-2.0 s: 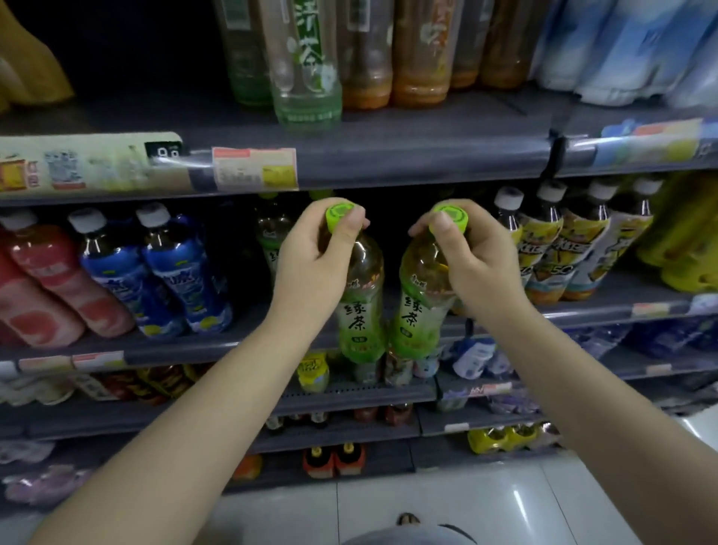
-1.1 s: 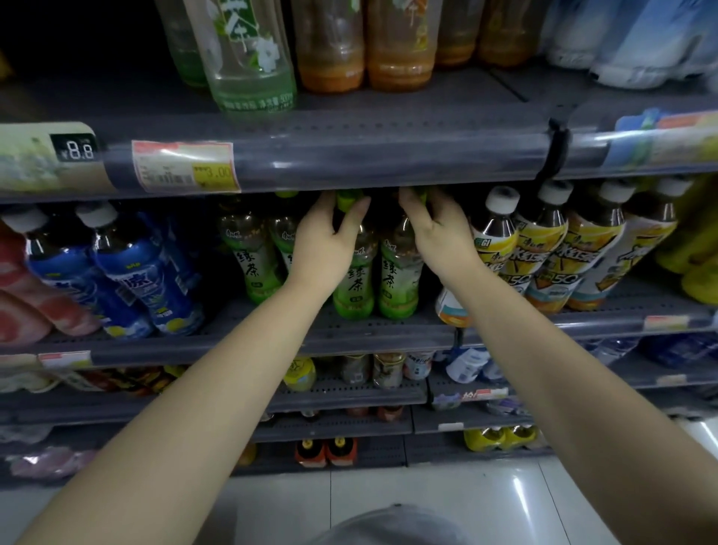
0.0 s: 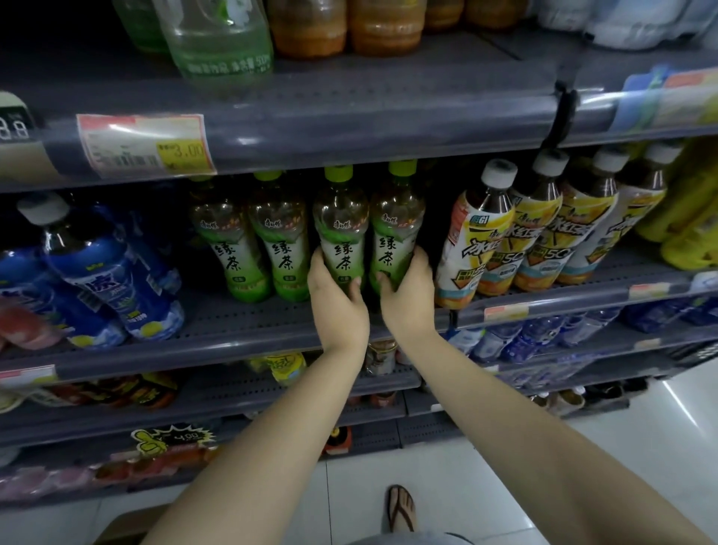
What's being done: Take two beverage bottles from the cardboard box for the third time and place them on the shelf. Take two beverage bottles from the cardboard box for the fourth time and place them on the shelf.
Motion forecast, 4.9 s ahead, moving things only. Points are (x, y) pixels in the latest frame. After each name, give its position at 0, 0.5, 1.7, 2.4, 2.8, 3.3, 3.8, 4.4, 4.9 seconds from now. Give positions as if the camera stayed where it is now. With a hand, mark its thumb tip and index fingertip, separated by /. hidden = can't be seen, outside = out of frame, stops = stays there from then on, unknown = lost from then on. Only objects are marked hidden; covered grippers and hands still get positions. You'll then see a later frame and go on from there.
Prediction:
green tea bottle with green cap: (342, 233) (343, 209) stops
green tea bottle with green cap: (396, 229) (387, 206) (381, 205) stops
left hand: (354, 274)/(319, 244) (348, 242)/(313, 218) (212, 399)/(204, 373) outside outside outside outside outside outside
right hand: (383, 273)/(406, 247) (379, 237)/(403, 212) (241, 338)/(236, 319) outside outside outside outside outside outside

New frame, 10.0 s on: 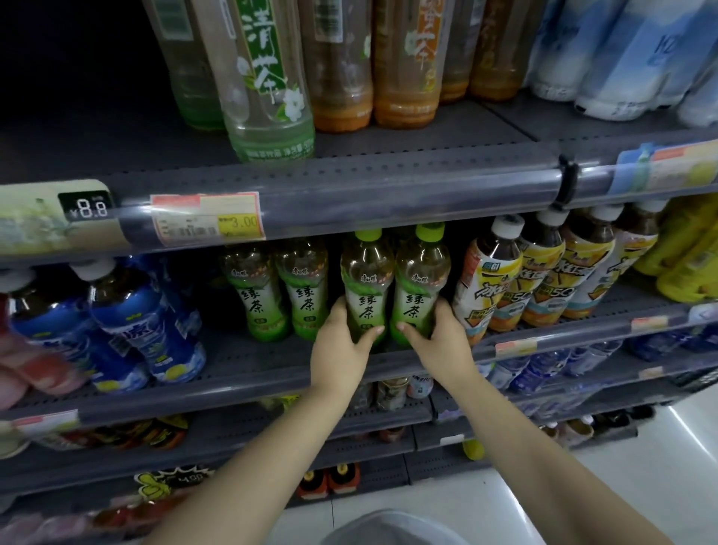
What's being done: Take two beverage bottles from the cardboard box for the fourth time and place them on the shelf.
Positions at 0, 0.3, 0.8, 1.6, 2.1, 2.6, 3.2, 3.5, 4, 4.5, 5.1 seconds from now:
green tea bottle with green cap: (256, 289) (256, 289) (256, 291) (248, 304) stops
left hand: (381, 322)/(351, 292) (327, 340)/(311, 311) (270, 318)/(224, 294) (272, 334)/(251, 308) (274, 339)/(249, 311) (263, 359)/(221, 325) (376, 343)/(336, 298) (390, 321)/(347, 284) (387, 321)/(353, 301) (288, 367)/(263, 341) (271, 338)/(238, 306)
right hand: (399, 325)/(416, 304) (393, 357)/(436, 316) (278, 343)/(319, 294) (300, 339)/(328, 315) (300, 341)/(324, 307) (329, 354)/(349, 319) (401, 324)/(442, 303) (395, 318)/(422, 304) (399, 325)/(421, 305) (364, 375)/(393, 343) (294, 336)/(322, 321)

